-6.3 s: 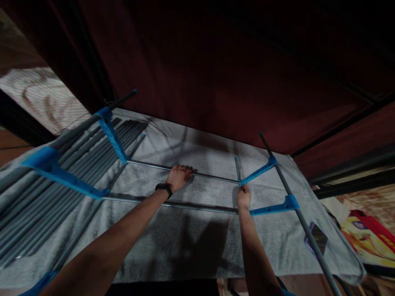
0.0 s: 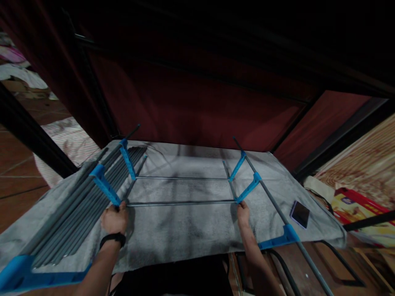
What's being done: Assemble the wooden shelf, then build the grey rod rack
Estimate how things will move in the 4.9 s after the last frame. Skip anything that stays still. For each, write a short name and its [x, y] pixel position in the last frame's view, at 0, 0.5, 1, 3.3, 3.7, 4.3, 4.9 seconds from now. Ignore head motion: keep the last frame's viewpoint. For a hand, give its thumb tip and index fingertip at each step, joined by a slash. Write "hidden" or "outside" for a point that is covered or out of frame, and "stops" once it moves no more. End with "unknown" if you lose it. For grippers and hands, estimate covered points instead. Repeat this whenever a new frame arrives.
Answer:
thin grey metal rod: hidden hidden hidden hidden [90, 138] [181, 149] [181, 190]
right hand: [238, 206]/[236, 201] [238, 208]/[235, 203] [229, 219]/[237, 208] [215, 230]/[214, 219] [215, 230]/[214, 219] [217, 230]/[213, 218] [217, 213]/[216, 205]

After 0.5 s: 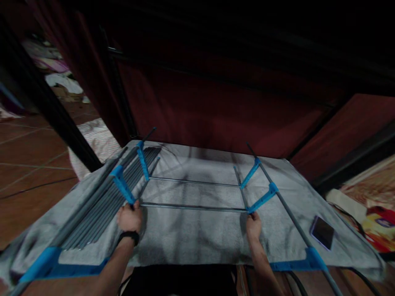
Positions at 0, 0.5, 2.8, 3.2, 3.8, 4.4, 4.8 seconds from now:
thin grey metal rod: hidden hidden hidden [115, 139] [194, 151] [192, 193] [189, 205]
left hand: [138, 203]/[135, 208] [134, 206]/[127, 205] unknown
right hand: [249, 216]/[246, 211] [239, 226]/[248, 216] [224, 237]/[223, 225] [224, 236]/[223, 225] [226, 237]/[222, 224] [227, 219]/[226, 211] [231, 205]/[228, 209]

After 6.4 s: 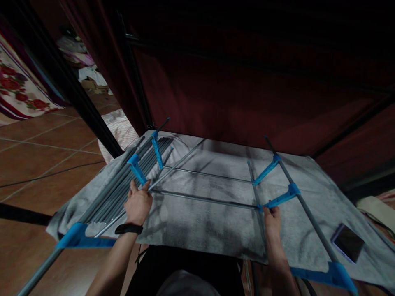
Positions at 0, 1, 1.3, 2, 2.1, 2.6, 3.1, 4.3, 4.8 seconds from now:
grey rod rack frame with blue connectors: [204, 199] [204, 210] stops
thin grey metal rod: [162, 178] [163, 179] [170, 190] [203, 203] [205, 201] [206, 187] [206, 180] [206, 164] [206, 164]
left hand: [149, 192]/[149, 182] [145, 201]/[146, 190] [151, 210]/[155, 202] [188, 209]/[185, 206] [190, 207]/[187, 203] [194, 193]/[192, 189] [195, 185]/[194, 181] [197, 166]/[199, 162] [197, 165]/[201, 163]
right hand: [264, 206]/[267, 204] [271, 217]/[270, 214] [268, 228]/[273, 225] [248, 194]/[248, 194] [252, 189]/[251, 190] [254, 178]/[254, 178] [255, 173]/[256, 172] [268, 179]/[273, 176] unknown

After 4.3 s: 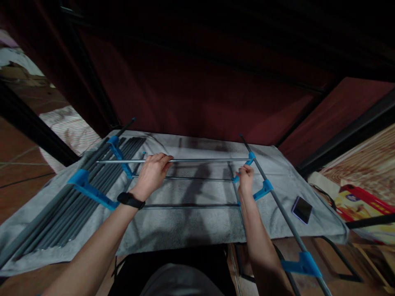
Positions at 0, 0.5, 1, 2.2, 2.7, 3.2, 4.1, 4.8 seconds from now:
grey rod rack frame with blue connectors: [187, 206] [186, 206] [185, 206] [187, 206] [185, 207] [184, 208] [181, 211] [177, 210]
thin grey metal rod: [181, 160] [181, 161] [182, 161] [185, 154] [182, 154] [181, 154] [186, 153] [190, 155]
left hand: [171, 163]/[174, 159] [172, 163]/[176, 161] [173, 164]/[177, 160] [176, 156]/[179, 152] [176, 156]/[179, 153] [174, 156]/[177, 154] [177, 157]/[177, 155] [127, 142]/[123, 148]

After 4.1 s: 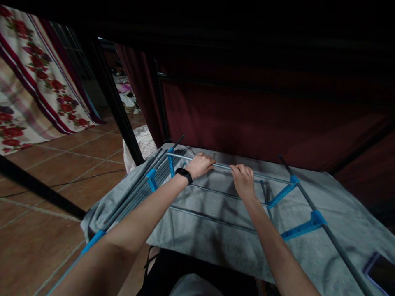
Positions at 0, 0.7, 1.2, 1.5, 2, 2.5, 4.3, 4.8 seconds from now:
left hand: [215, 168]/[215, 167] [180, 152]/[176, 156] [179, 152]/[176, 154] [179, 152]/[176, 154] [180, 151]/[177, 155] [176, 144]/[178, 155] unknown
right hand: [234, 173]/[229, 167] [234, 173]/[230, 169] [234, 173]/[230, 169] [234, 173]/[231, 169] [235, 173]/[230, 169] [228, 173]/[227, 168] [226, 171]/[225, 169] [287, 195]/[297, 190]

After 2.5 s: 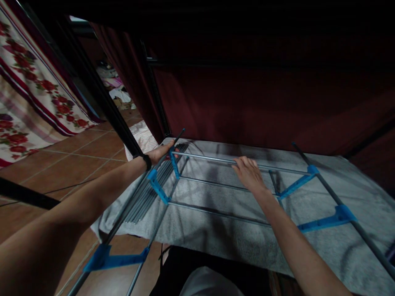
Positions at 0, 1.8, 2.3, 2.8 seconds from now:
right hand: [235, 166]/[234, 161] [232, 165]/[231, 163] [302, 186]/[313, 179] unknown

